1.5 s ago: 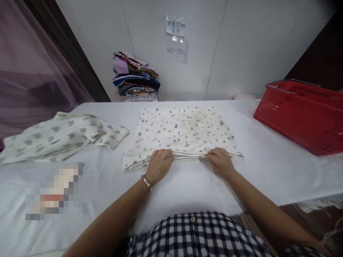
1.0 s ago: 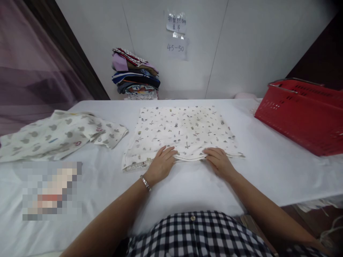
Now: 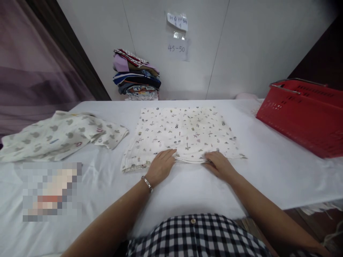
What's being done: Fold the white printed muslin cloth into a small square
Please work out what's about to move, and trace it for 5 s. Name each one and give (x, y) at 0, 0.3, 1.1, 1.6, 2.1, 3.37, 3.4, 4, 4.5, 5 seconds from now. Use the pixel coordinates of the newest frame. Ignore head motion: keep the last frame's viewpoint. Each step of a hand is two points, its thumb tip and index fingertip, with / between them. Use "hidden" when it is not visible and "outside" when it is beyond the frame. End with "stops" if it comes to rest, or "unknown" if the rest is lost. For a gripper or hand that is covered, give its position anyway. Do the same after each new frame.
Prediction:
left hand: (174, 161)/(175, 162) (174, 161)/(175, 163) (174, 162)/(177, 162) (174, 161)/(176, 162) (173, 160)/(175, 160) (143, 163)/(147, 164) (141, 164)/(145, 164) (134, 166)/(140, 167) (133, 169)/(140, 167) (138, 168)/(138, 168)
right hand: (206, 165)/(204, 159) (199, 164)/(196, 159) (192, 157)/(191, 161) (193, 154)/(189, 153) (189, 164)/(186, 159) (193, 162)/(189, 159) (193, 162)/(189, 159) (189, 162)/(186, 161) (189, 167)/(186, 163) (192, 163)/(187, 161)

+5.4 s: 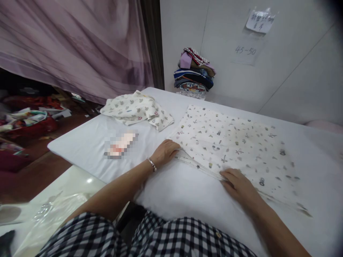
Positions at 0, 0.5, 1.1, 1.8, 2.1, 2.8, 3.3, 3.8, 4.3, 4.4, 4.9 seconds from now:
left hand: (178, 150)/(180, 150) (183, 156)/(185, 155) (187, 155)/(187, 158) (187, 151)/(189, 153) (186, 151)/(188, 153) (184, 157)/(186, 156) (189, 148)/(187, 150) (190, 154)/(191, 154) (187, 156)/(190, 158) (189, 159)/(190, 158) (192, 159)/(188, 157)

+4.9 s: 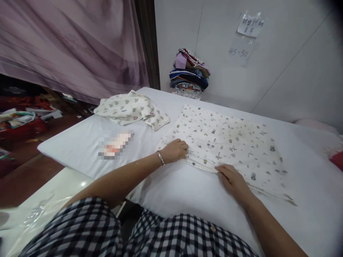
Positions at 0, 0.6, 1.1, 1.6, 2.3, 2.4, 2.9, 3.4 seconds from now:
left hand: (187, 157)/(184, 156) (185, 157)/(181, 159) (182, 156)/(183, 157) (182, 158)/(184, 158) (181, 157)/(184, 157) (181, 156)/(184, 157) (181, 155)/(182, 157) (176, 154)/(176, 156)

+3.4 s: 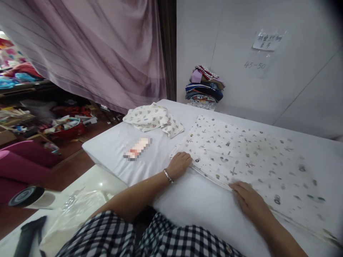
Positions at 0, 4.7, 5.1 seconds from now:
white muslin cloth with small prints: (241, 157) (230, 158) (233, 156)
left hand: (189, 162)/(189, 164) (171, 163)/(178, 162) (190, 148)/(191, 146)
right hand: (236, 192)/(229, 188) (294, 195)/(300, 187) (285, 187)/(287, 175)

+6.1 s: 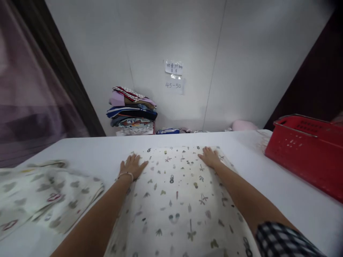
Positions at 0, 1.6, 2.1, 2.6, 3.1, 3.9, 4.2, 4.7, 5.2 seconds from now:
white muslin cloth with small prints: (177, 196) (177, 196) (177, 224) (184, 242) (181, 234) (183, 228) (180, 235) (177, 235) (177, 235)
left hand: (148, 162)/(140, 156) (119, 232)/(117, 210) outside outside outside outside outside outside outside
right hand: (197, 155)/(200, 148) (227, 184)/(223, 171) (207, 226)/(200, 203) outside outside outside outside outside outside

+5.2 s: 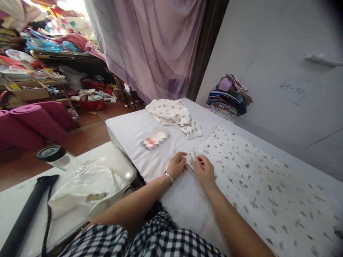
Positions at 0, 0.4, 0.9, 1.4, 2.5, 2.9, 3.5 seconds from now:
white muslin cloth with small prints: (262, 182) (260, 182) (260, 183) (261, 184) (262, 180) (262, 182) (254, 185)
left hand: (185, 160)/(187, 156) (189, 158)/(188, 154) (186, 161)/(186, 154) (192, 159)/(192, 150) (192, 158)/(186, 158) stops
right hand: (196, 159)/(195, 159) (191, 164)/(188, 161) (205, 182)/(198, 175) (193, 166)/(195, 154) (194, 161)/(189, 157) (195, 162)/(190, 161) (193, 170)/(187, 160)

